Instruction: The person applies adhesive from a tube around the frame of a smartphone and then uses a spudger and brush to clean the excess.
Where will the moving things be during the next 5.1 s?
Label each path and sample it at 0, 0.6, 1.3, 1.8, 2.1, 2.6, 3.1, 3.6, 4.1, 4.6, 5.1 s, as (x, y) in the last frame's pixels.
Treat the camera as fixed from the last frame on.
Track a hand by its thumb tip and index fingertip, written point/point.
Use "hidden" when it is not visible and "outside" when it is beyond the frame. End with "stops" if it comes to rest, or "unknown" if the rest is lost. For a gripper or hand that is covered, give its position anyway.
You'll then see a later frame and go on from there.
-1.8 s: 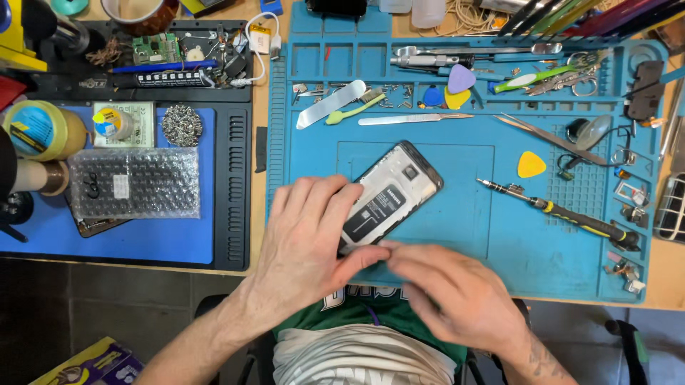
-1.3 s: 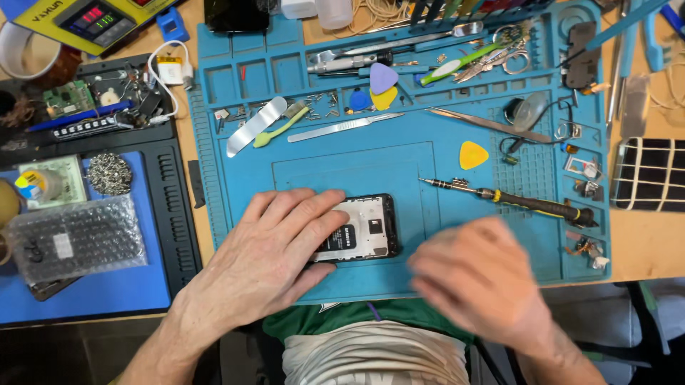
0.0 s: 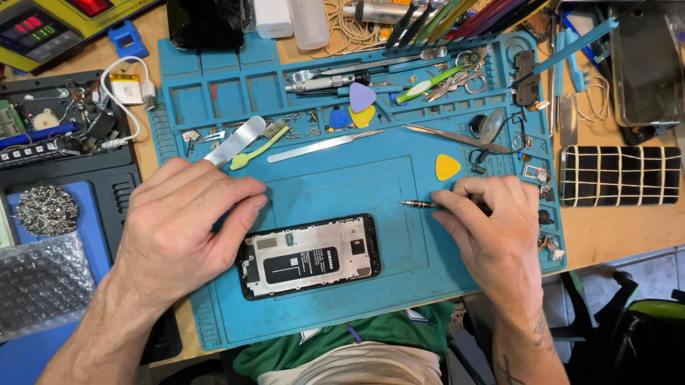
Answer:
black and yellow screwdriver: (455, 205) (339, 249) (302, 231) (317, 243) (324, 254) (315, 280) (310, 261) (308, 245) (309, 245) (298, 231) (319, 190)
left hand: (264, 196)/(259, 199) (347, 312)/(350, 233) (322, 278)/(296, 286) (330, 270)/(300, 284) (332, 279)/(309, 287) (318, 315)/(299, 333) (316, 293)/(279, 302) (316, 282)/(314, 286) (316, 280)/(306, 286) (298, 261)/(272, 277) (319, 207)/(308, 200)
right hand: (436, 211)/(438, 200) (325, 294)/(334, 272) (287, 252)/(294, 223) (306, 258)/(337, 229) (311, 257)/(344, 241) (316, 256)/(340, 285) (684, 145)/(671, 178) (551, 151)/(560, 158) (549, 158)/(556, 152) (553, 170)/(550, 168) (442, 194)/(440, 181)

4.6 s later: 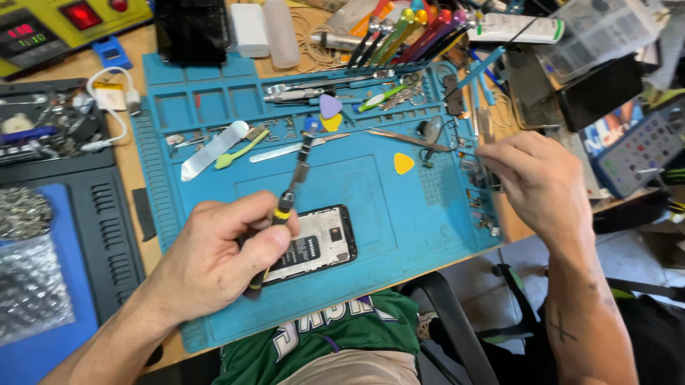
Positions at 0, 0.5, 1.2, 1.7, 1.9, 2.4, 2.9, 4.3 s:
black and yellow screwdriver: (283, 214) (296, 187) (298, 192) stops
translucent needle-tip squeeze bottle: (280, 32) (280, 32) (280, 32) (280, 32) (280, 32) (280, 32) (289, 28) (289, 237)
flat metal spudger: (214, 151) (214, 151) (231, 137) (228, 145) (222, 149) (217, 154) hidden (238, 154)
small light-green brush: (242, 149) (242, 149) (242, 149) (242, 149) (257, 155) (262, 160) stops
left hand: (285, 237)/(260, 256) (296, 201)/(287, 195) (244, 168)/(235, 172) (215, 165)/(202, 159) (204, 157)/(199, 162) (203, 158)/(207, 160) (315, 65)/(270, 41) (300, 247)/(294, 224)
right hand: (482, 162)/(481, 161) (401, 185)/(399, 174) (376, 220)/(367, 203) (386, 209)/(368, 207) (382, 211)/(370, 205) (383, 211)/(372, 207) (390, 218)/(370, 213) (378, 219)/(375, 201)

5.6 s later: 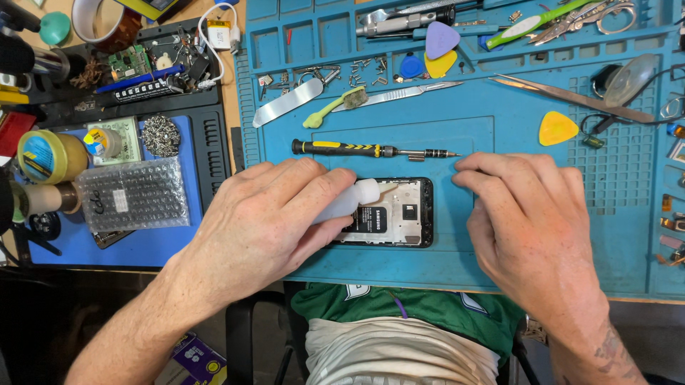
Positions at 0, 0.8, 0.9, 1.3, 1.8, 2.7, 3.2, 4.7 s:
translucent needle-tip squeeze bottle: (340, 202) (344, 200) (344, 200) (345, 199) (328, 200) (279, 209) (257, 212) (201, 240)
left hand: (353, 220)/(346, 186) (355, 222)/(349, 183) (356, 221)/(350, 183) (355, 222)/(348, 181) (338, 222)/(331, 185) (296, 230)/(286, 192) (276, 231)/(264, 193) (224, 252)/(210, 220)
right hand: (492, 196)/(462, 185) (419, 274)/(447, 179) (418, 272)/(450, 176) (418, 268)/(452, 171) (421, 268)/(451, 172) (428, 269)/(454, 171) (425, 264)/(458, 167) (430, 257)/(447, 166)

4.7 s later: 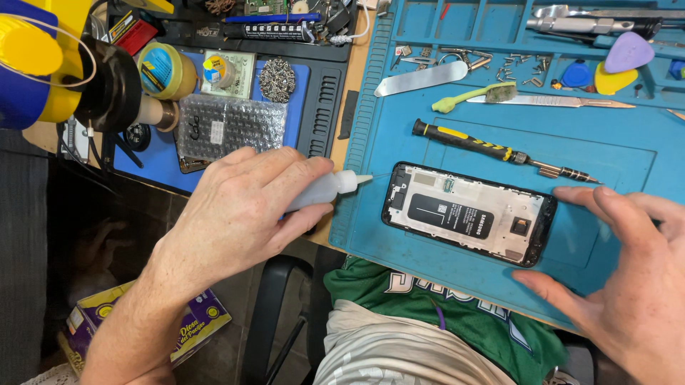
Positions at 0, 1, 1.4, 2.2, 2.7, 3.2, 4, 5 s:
translucent needle-tip squeeze bottle: (317, 190) (307, 221) (305, 229) (318, 242) (336, 241) (357, 242) (396, 244) (435, 250)
left hand: (331, 209)/(329, 174) (322, 233)/(321, 205) (318, 242)/(319, 214) (330, 261)/(331, 226) (346, 260)/(349, 224) (367, 266)/(370, 224) (401, 267)/(408, 227) (442, 275)/(451, 231)
right hand: (522, 277)/(599, 188) (522, 278)/(573, 194) (523, 277)/(590, 188) (526, 274)/(576, 191) (523, 272)/(599, 187) (521, 265)/(599, 194) (517, 275)/(586, 195) (516, 282)/(590, 197)

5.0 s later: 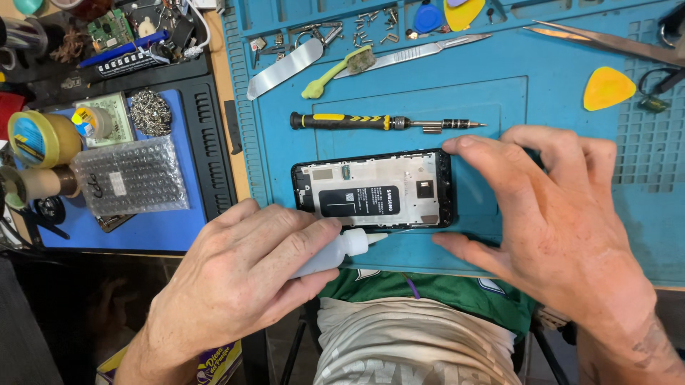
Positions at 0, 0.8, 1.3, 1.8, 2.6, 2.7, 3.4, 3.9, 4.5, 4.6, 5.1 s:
translucent needle-tip squeeze bottle: (324, 255) (364, 242) (359, 223) (357, 208) (343, 187) (344, 186) (357, 224) (235, 208) outside outside outside
left hand: (337, 277)/(335, 230) (375, 270)/(375, 218) (374, 247)/(370, 199) (372, 231)/(365, 183) (362, 209)/(352, 161) (363, 208)/(352, 160) (374, 251)/(369, 203) (257, 252)/(229, 174) outside outside outside

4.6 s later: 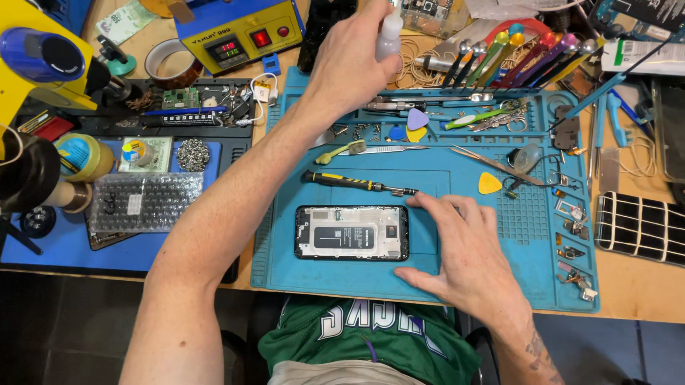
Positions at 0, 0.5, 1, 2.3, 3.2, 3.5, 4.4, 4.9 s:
flat metal spudger: (324, 138) hidden hidden (369, 278) (374, 249) (379, 250) stops
left hand: (396, 65)/(391, 31) (418, 68)/(405, 35) (401, 83)/(387, 26) (390, 288)/(366, 284) (378, 254)/(369, 249) (383, 256)/(375, 247) (387, 255)/(373, 255) (385, 255)/(368, 253)
right hand: (397, 279)/(416, 205) (396, 279)/(414, 206) (397, 279)/(417, 202) (397, 296)/(404, 279) (383, 280)/(405, 218) (384, 280)/(404, 219) (384, 281)/(400, 226) (389, 262)/(397, 226)

